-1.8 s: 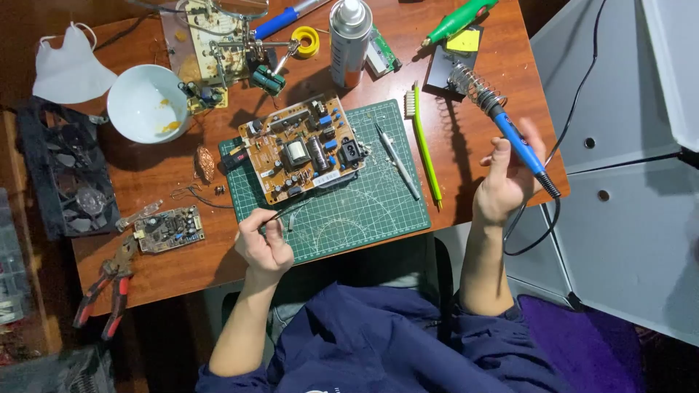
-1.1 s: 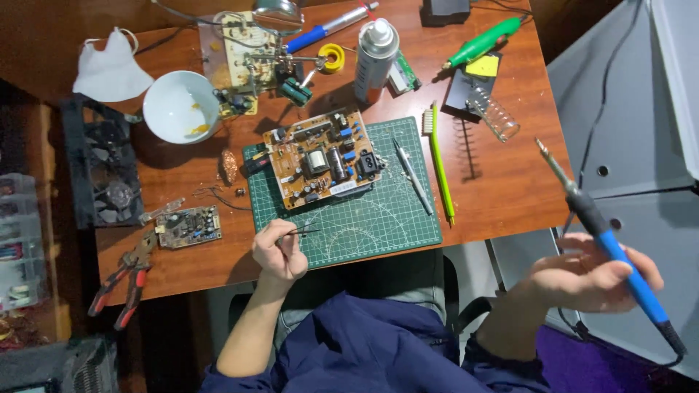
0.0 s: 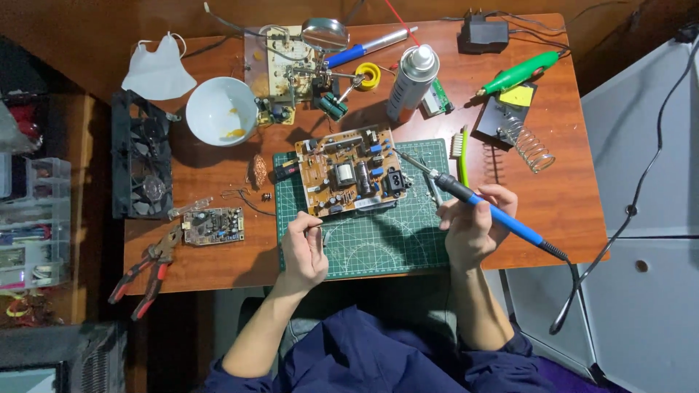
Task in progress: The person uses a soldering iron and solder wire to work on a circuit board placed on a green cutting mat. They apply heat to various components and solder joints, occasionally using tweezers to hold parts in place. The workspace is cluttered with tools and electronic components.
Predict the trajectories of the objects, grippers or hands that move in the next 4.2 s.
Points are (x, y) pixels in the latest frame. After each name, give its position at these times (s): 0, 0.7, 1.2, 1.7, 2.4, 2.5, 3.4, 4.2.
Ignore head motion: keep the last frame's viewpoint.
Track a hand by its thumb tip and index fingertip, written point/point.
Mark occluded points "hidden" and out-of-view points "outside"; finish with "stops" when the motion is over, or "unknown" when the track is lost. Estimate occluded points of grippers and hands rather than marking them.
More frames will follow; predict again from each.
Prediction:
blue soldering iron: (481, 204) (482, 237) (492, 231) (496, 228) (493, 232) (486, 236) (489, 239) (492, 240)
black tweezers: (324, 222) (344, 215) (306, 201) (310, 204) (322, 225) (323, 226) (324, 228) (367, 235)
left hand: (308, 230)/(319, 224) (335, 223)/(347, 217) (302, 214)/(305, 219) (330, 206)/(306, 220) (337, 216)/(323, 230) (339, 215)/(324, 231) (344, 223)/(353, 211) (364, 238)/(368, 228)
right hand: (488, 203)/(485, 187) (480, 246)/(468, 220) (491, 228)/(489, 222) (492, 226)/(493, 222) (492, 228)/(490, 221) (485, 233)/(485, 224) (488, 244)/(480, 226) (487, 245)/(478, 222)

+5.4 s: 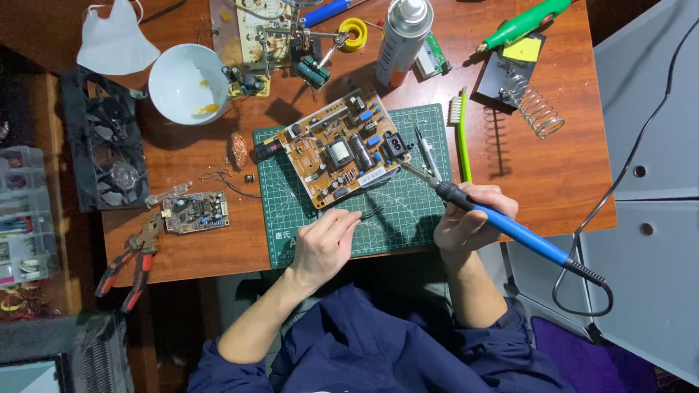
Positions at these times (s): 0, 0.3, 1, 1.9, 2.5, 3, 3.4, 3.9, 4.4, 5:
black tweezers: (363, 217) (363, 216) (364, 181) (361, 185) (363, 184) (366, 179) stops
left hand: (355, 219)/(361, 218) (354, 218)/(361, 217) (349, 180)/(357, 181) (341, 195)/(348, 191) (340, 192)/(351, 188) (338, 190)/(354, 180) (337, 190)/(355, 181) (342, 188)/(357, 183) (344, 187)/(356, 184) (349, 182)/(360, 181)

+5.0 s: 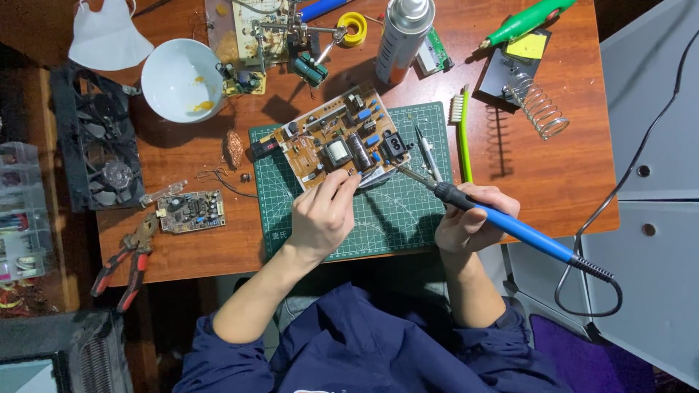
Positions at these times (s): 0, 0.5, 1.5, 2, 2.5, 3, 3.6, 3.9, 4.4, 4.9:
black tweezers: (368, 177) (371, 178) (373, 177) (372, 179) (373, 177) (371, 177) (337, 112) (344, 106) (355, 97) (349, 110)
large brown circuit board: (341, 146) (341, 146) (341, 146) (341, 146) (341, 146) (341, 146) (341, 146) (342, 146) (343, 164) (337, 178)
left hand: (347, 183)/(358, 182) (350, 179)/(361, 175) (346, 187)/(363, 177) (345, 184)/(364, 175) (348, 184)/(365, 175) (348, 185)/(363, 178) (365, 145)/(337, 147) (379, 137)/(350, 109) (377, 149)/(345, 117) (368, 152)/(334, 132)

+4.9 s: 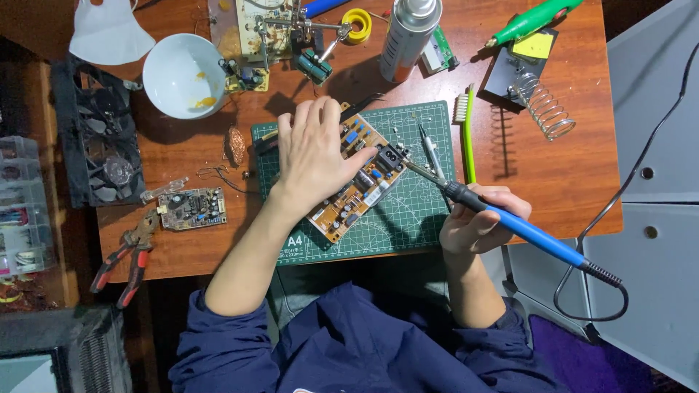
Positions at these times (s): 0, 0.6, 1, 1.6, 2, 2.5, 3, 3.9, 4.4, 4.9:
blue soldering iron: (501, 216) (498, 223) (489, 223) (488, 230) (488, 231) (483, 237) (452, 250) (475, 245) (484, 241) (479, 240)
black tweezers: (354, 108) hidden hidden (356, 166) (341, 157) (358, 155) (355, 155) (313, 137) (328, 151) (339, 156)
left hand: (372, 151)/(338, 130) (332, 191)/(347, 169) (355, 194)/(358, 182) (351, 165)/(351, 161) (343, 165)/(329, 165) (337, 163)/(351, 151) (349, 167)/(350, 151) (321, 139)/(325, 134) (319, 148)/(335, 165) (341, 156)/(352, 149)
right hand: (500, 222)/(488, 196) (483, 219)/(480, 200) (467, 214)/(481, 195) (469, 232)/(463, 211) (466, 230)/(463, 211) (455, 227)/(450, 211) (424, 237)/(427, 222) (454, 239)/(459, 220) (463, 237)/(466, 218) (456, 236)/(458, 218)

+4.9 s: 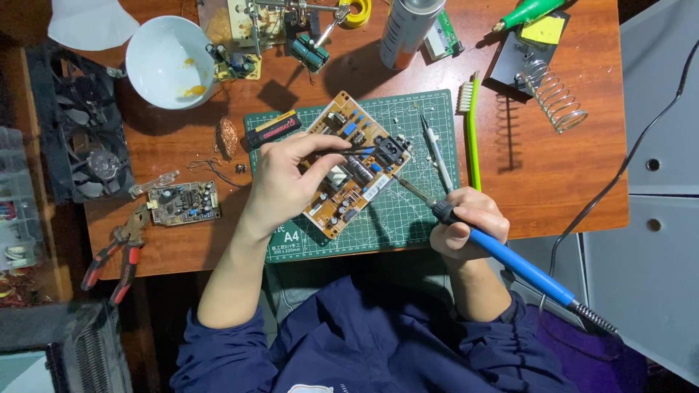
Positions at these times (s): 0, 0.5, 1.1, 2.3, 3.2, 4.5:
black tweezers: (336, 151) (351, 151) (352, 155) stops
right hand: (459, 234)/(460, 215) (461, 235)/(462, 216) (461, 234)/(464, 214) (465, 230)/(467, 211) (462, 229)/(464, 210) (444, 227)/(445, 217)

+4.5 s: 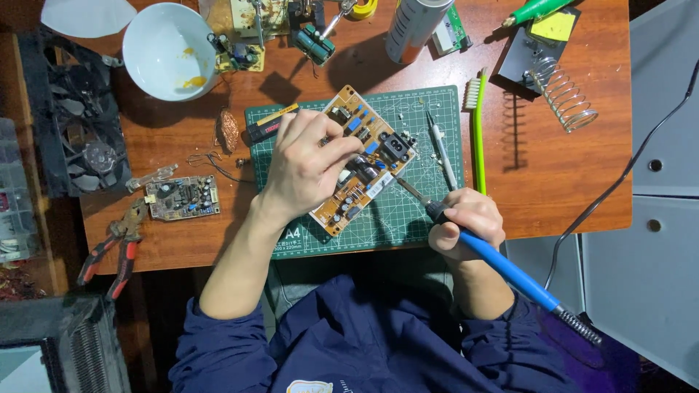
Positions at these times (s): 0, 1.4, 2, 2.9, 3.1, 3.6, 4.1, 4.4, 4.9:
blue soldering iron: (476, 245) (484, 238) (489, 238) (493, 234) stops
black tweezers: (359, 154) (358, 155) (344, 152) (345, 158) (339, 160) (331, 153) (350, 153) (359, 148) (383, 145)
left hand: (356, 148)/(358, 150) (355, 148)/(353, 150) (336, 152)/(338, 154) (343, 159)/(340, 163) (342, 164)/(334, 159) (343, 159)/(335, 150) (361, 155)/(355, 158) (371, 149)/(363, 156) (391, 147)/(387, 152)
right hand: (449, 226)/(450, 216) (458, 230)/(459, 213) (465, 230)/(466, 212) (470, 228)/(470, 212) (470, 228)/(471, 212) (470, 228)/(472, 212) (474, 229)/(474, 214) stops

